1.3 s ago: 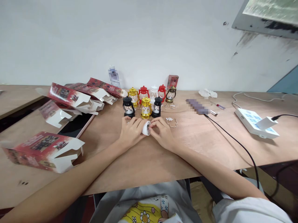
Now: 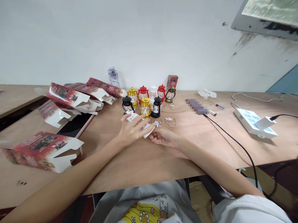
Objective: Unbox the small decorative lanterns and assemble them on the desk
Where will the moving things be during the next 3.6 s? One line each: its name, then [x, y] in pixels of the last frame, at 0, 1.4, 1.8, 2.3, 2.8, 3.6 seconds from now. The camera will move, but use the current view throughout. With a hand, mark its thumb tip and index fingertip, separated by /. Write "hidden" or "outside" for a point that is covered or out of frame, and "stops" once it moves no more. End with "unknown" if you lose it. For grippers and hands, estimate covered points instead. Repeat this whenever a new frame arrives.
white mini lantern: [140, 124] [143, 128] [143, 128] [148, 131] [159, 132] [171, 106]
left hand: [146, 126]/[154, 127] [147, 128]/[155, 130] [148, 129]/[155, 131] [153, 138]/[159, 139] [154, 139]/[164, 138] [151, 139]/[155, 137]
right hand: [150, 131]/[150, 132] [167, 116]/[170, 120] [168, 119]/[174, 123] [155, 134]/[150, 129] [164, 139]/[159, 129] [174, 120]/[174, 110]

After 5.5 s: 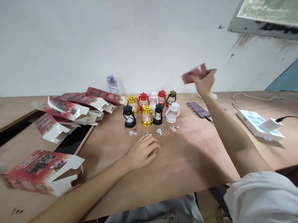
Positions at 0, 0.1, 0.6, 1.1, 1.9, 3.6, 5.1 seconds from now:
red printed lantern box: hidden [206, 68] [153, 128] [145, 131] [140, 126] [130, 134] [129, 138]
left hand: [155, 149]/[160, 149] [155, 146]/[159, 144] [142, 130]/[137, 121] [138, 128]/[131, 121] [128, 121]/[130, 123] [141, 141]/[132, 129] [145, 141]/[149, 136]

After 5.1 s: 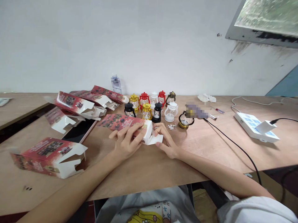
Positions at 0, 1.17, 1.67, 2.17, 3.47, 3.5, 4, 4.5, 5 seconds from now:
red printed lantern box: [128, 126] hidden hidden [34, 167] [47, 109] [48, 98] [86, 89] stops
red printed lantern box: [49, 157] [49, 157] [49, 157] [49, 157] [59, 126] [63, 112] [83, 98] stops
right hand: [155, 142]/[155, 139] [161, 132]/[154, 121] [153, 141]/[145, 134] [153, 140]/[146, 138] [154, 141]/[150, 144] [154, 141]/[151, 144] [157, 144]/[153, 143] [176, 117]/[179, 108] [184, 117]/[184, 114]

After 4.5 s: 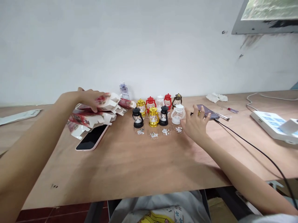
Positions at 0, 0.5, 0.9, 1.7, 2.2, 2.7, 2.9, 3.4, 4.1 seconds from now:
bronze mini lantern: [197, 120] [195, 122] [165, 134] [147, 135] [153, 149] [155, 152] [155, 154] [156, 152] [155, 150]
thin wire lantern handle: hidden hidden hidden [158, 140] [160, 149] [160, 154] [161, 157] [161, 154] [160, 152]
left hand: [100, 106]/[103, 93] [100, 101]/[99, 91] [155, 158]/[153, 134] [147, 139]/[147, 133] [145, 148]/[151, 144] [149, 149]/[152, 145] [151, 149]/[153, 145] [148, 150]/[152, 147] [150, 152]/[153, 146]
right hand: [183, 119]/[186, 109] [192, 119]/[192, 115] [164, 135]/[162, 126] [162, 146]/[161, 147] [163, 140]/[163, 146] [161, 146]/[162, 151] [159, 149]/[160, 152] [160, 144]/[161, 150] [163, 140]/[163, 147]

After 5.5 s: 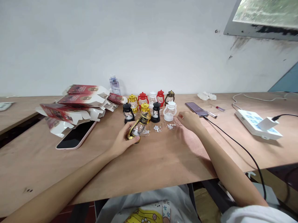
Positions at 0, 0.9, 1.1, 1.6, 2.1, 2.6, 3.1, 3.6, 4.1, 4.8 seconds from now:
bronze mini lantern: [138, 128] [132, 138] [136, 139] [140, 142] [140, 140] [140, 140] [141, 140] [141, 140] [142, 140] [139, 136]
left hand: [140, 137]/[139, 124] [139, 139]/[130, 127] [141, 140]/[139, 130] [143, 141]/[148, 131] [144, 139]/[147, 127] [144, 140]/[146, 129] [143, 139]/[146, 130] [142, 140]/[147, 131] [143, 141]/[148, 133] [142, 136]/[141, 132]
right hand: [179, 117]/[180, 120] [149, 142]/[143, 132] [147, 144]/[146, 136] [146, 141]/[145, 142] [145, 142]/[145, 143] [146, 141]/[144, 143] [146, 143]/[142, 143] [145, 144]/[142, 143] [145, 146]/[143, 145] [148, 139]/[144, 140]

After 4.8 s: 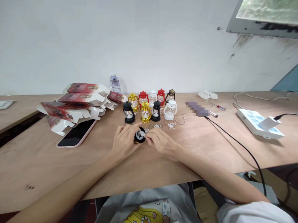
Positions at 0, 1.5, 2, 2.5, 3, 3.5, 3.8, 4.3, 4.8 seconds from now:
right hand: [148, 138]/[144, 139] [162, 121]/[162, 123] [146, 139]/[145, 139] stops

